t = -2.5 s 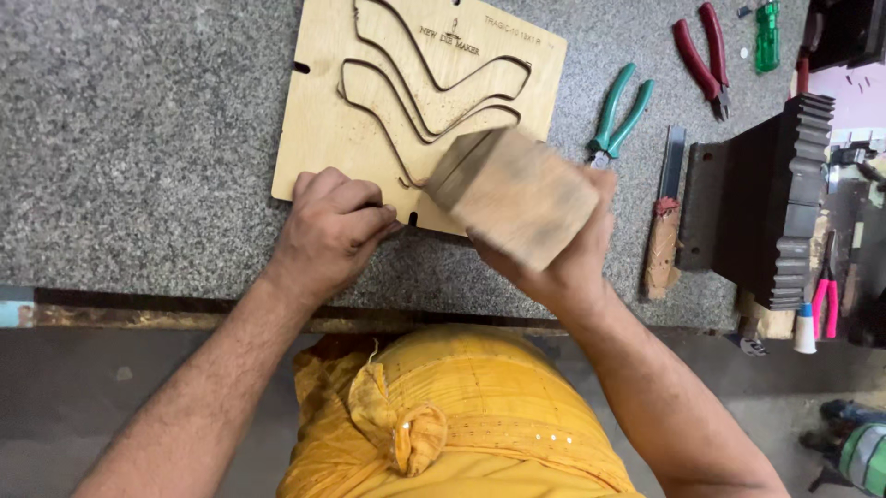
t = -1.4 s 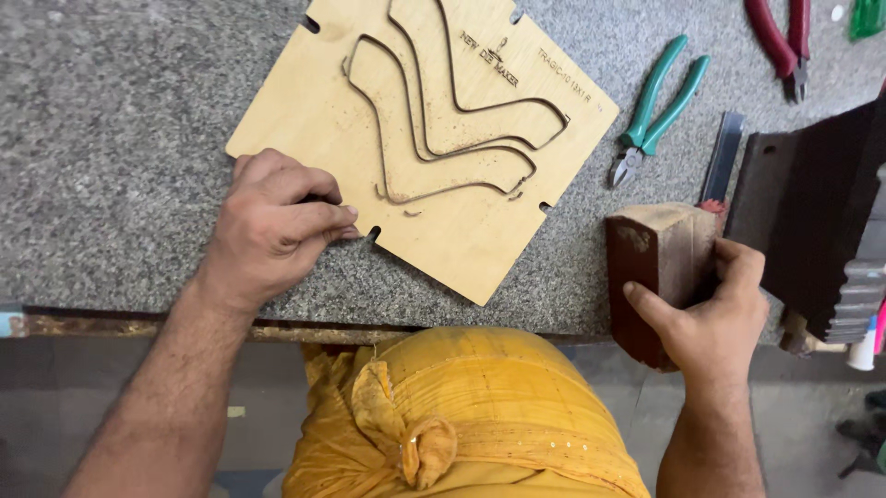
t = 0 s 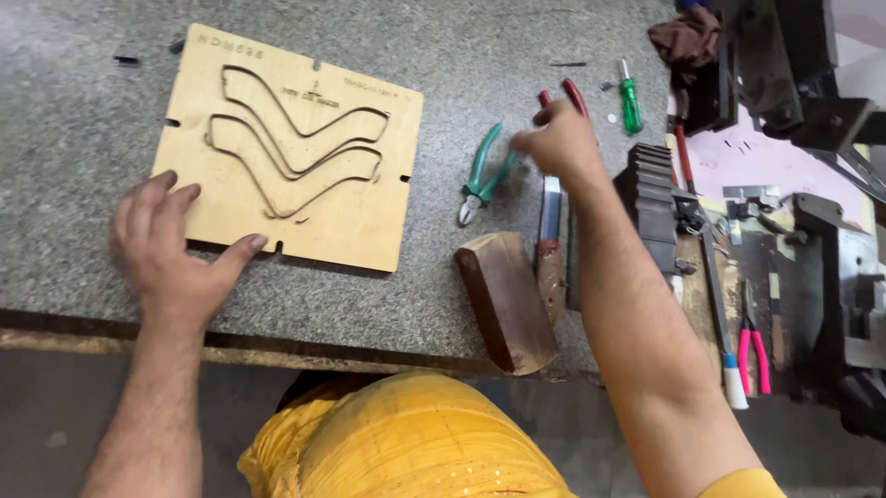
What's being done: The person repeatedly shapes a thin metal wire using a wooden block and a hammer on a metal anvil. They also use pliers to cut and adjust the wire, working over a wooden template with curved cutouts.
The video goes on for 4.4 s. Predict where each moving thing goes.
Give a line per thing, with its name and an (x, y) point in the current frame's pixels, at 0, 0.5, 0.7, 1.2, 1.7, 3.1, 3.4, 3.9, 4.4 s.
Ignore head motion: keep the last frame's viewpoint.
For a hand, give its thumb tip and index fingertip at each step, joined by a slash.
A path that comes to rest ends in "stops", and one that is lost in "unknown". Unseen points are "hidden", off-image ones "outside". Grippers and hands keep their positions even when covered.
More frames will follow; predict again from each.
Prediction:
green-handled cutting pliers: (485, 177) (505, 150) (483, 167) (517, 149) (485, 165) (397, 254) (388, 250) (371, 242) (354, 234)
left hand: (262, 237)/(198, 192) (263, 246)/(191, 191) (275, 242)/(212, 169) (308, 275)/(318, 169) (304, 266)/(315, 165) (398, 314)/(396, 276) (339, 265)/(324, 211) unknown
right hand: (514, 145)/(545, 126) (512, 133)/(530, 106) (519, 166)/(525, 122) (507, 137)/(526, 112) (471, 160)/(508, 130) (416, 280)/(425, 253) (401, 205)/(408, 187) (365, 161)/(369, 140) (402, 239)/(405, 219)

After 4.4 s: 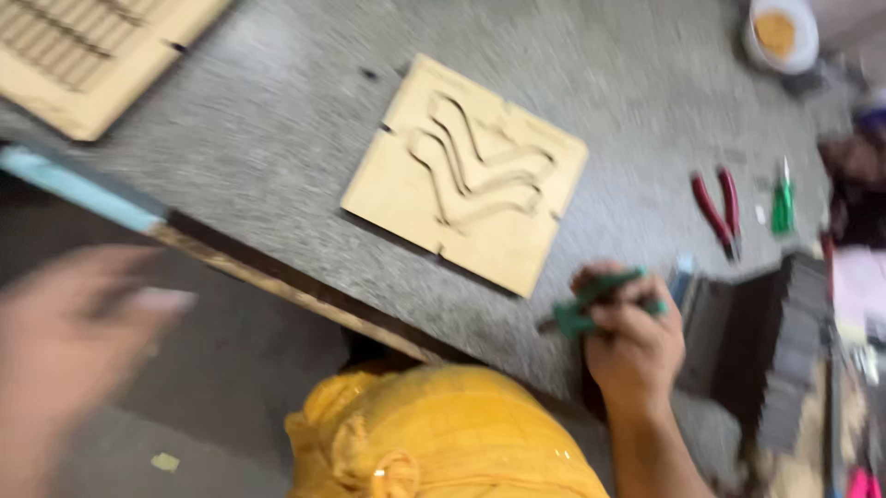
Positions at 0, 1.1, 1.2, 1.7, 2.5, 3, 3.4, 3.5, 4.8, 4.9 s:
wooden die board with curved steel rules: (467, 174) (496, 160) (496, 162) (503, 188) (518, 202) (512, 198) stops
green-handled cutting pliers: (595, 304) (566, 218) (574, 234) (548, 320) (533, 354) (535, 350) stops
left hand: (272, 303)/(248, 254) (477, 261)/(446, 190) (474, 260)/(446, 188) (440, 235)/(444, 170) (455, 312)/(448, 253) (474, 310)/(470, 258) (470, 296)/(470, 264) (471, 295)/(471, 261) (468, 304)/(461, 262) (469, 304)/(461, 262)
right hand: (614, 319)/(625, 303) (575, 249)/(587, 207) (585, 262)/(598, 223) (547, 333)/(551, 320) (538, 362)/(533, 349) (552, 365)/(533, 344) (553, 363)/(537, 347) (554, 365)/(536, 346) (540, 355)/(539, 340) (539, 355)/(538, 340)

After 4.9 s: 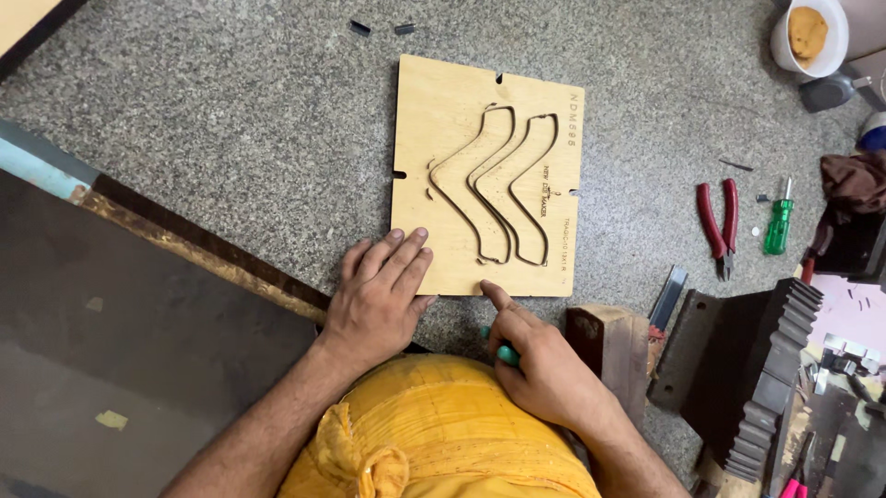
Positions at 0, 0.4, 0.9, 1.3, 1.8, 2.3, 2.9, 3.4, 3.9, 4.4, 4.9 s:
wooden die board with curved steel rules: (487, 180) (487, 180) (487, 180) (487, 180) (487, 180) (487, 180) (472, 153) (479, 165) (469, 160) (478, 168) (478, 168)
green-handled cutting pliers: (505, 353) (503, 347) (500, 344) (499, 346) (500, 348) (503, 347) (561, 305) (582, 286) (568, 257) (518, 247) (468, 244)
left hand: (431, 299)/(425, 252) (428, 298)/(425, 252) (419, 288)/(421, 259) (420, 284)/(421, 258) (416, 282)/(422, 256) (421, 282)/(426, 253) (436, 297)/(461, 266) (447, 304)/(455, 268) (446, 314)/(475, 280) (427, 263)/(443, 250) (378, 217)/(393, 152)
right hand: (503, 363)/(504, 347) (504, 357)/(502, 342) (500, 357)/(499, 343) (498, 357)/(500, 343) (499, 359)/(500, 345) (502, 356)/(503, 343) (543, 326)/(547, 317) (592, 299)/(623, 296) (578, 283)/(605, 246) (523, 271)/(512, 228) (394, 309)/(404, 270)

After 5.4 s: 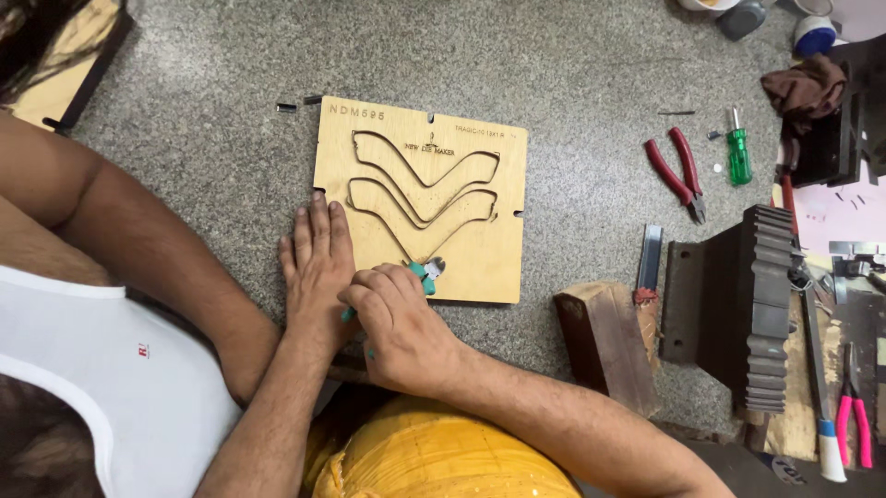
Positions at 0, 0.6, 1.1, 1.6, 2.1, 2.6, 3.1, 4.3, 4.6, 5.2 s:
wooden die board with curved steel rules: (419, 201) (419, 201) (419, 201) (419, 201) (419, 201) (419, 201) (419, 201) (431, 207) (443, 213) (442, 191)
green-handled cutting pliers: (415, 279) (413, 294) (424, 289) (419, 283) (419, 289) (423, 287) (422, 297) (533, 246) (550, 233) (543, 221)
left hand: (364, 265)/(330, 205) (387, 281)/(329, 198) (382, 283)/(335, 200) (361, 268)/(335, 210) (379, 280)/(329, 203) (377, 281)/(338, 207) (386, 295)/(335, 210) (413, 314)/(358, 242) (419, 277)/(397, 236) (473, 234)/(493, 199)
right hand: (375, 334)/(348, 296) (399, 320)/(373, 305) (404, 328)/(378, 303) (366, 342)/(366, 318) (399, 327)/(370, 309) (397, 335)/(380, 317) (413, 329)/(383, 311) (521, 253)/(542, 211) (537, 214)/(566, 241) (567, 244)/(568, 198)

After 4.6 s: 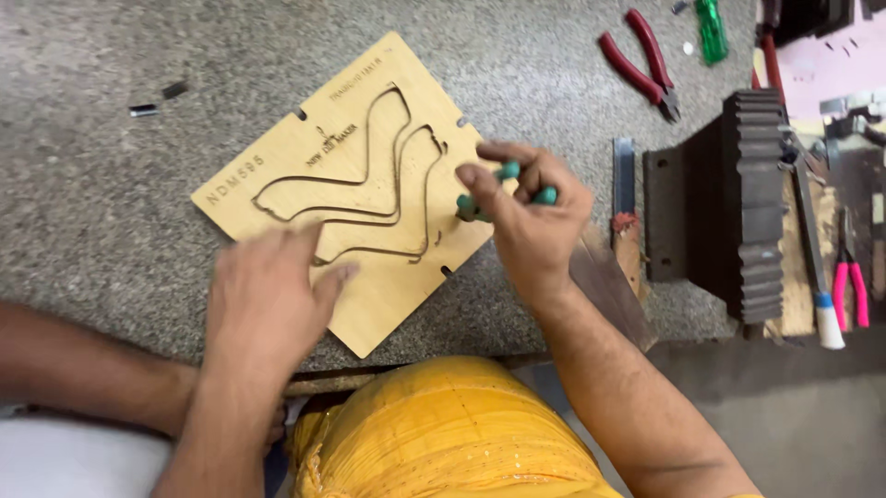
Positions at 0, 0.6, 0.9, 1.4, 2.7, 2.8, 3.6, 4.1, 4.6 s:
wooden die board with curved steel rules: (363, 191) (359, 167) (361, 176) stops
green-handled cutting pliers: (496, 196) (508, 228) (518, 240) (512, 259) (511, 281) (506, 291) (500, 297) (505, 317) (511, 299)
left hand: (355, 270)/(319, 224) (411, 198)/(428, 145) (407, 192)/(426, 143) (405, 186)/(425, 137) (408, 185)/(427, 139) (407, 183)/(428, 138) (403, 176)/(431, 130) (404, 177)/(433, 130) (404, 184)/(437, 137)
right hand: (475, 176)/(515, 203) (519, 203)/(511, 147) (512, 202)/(509, 122) (501, 201)/(491, 175) (497, 214)/(476, 193) (493, 219)/(467, 203) (485, 220)/(455, 197) (477, 227)/(445, 206) (472, 221)/(439, 199)

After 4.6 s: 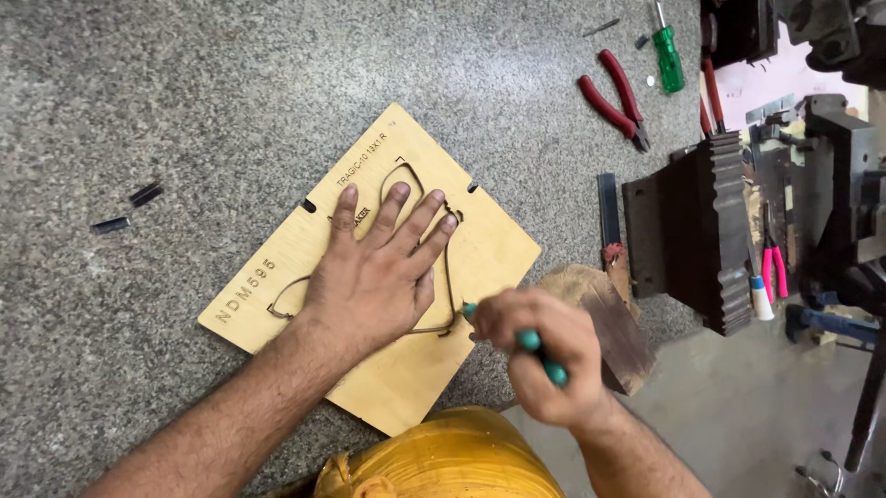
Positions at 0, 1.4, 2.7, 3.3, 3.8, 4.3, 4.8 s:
green-handled cutting pliers: (512, 335) (523, 291) (581, 182) (565, 176) stops
small dark metal strip: (109, 224) (109, 224) (109, 224) (109, 224) (109, 224) (68, 219) hidden
small dark metal strip: (461, 310) (461, 310) (461, 310) (541, 179) (587, 149) (650, 108) (650, 108)
left hand: (422, 273)/(446, 214) (432, 270)/(453, 215) (451, 333)/(448, 306) (436, 418)/(437, 398) (260, 463)/(247, 438) (96, 233)/(68, 214) (185, 259)/(171, 249)
right hand: (526, 346)/(498, 337) (557, 304)/(545, 290) (610, 196)/(634, 176) (508, 152)/(523, 138) (634, 68)/(660, 57) (561, 302)/(569, 289) (457, 321)/(491, 271)

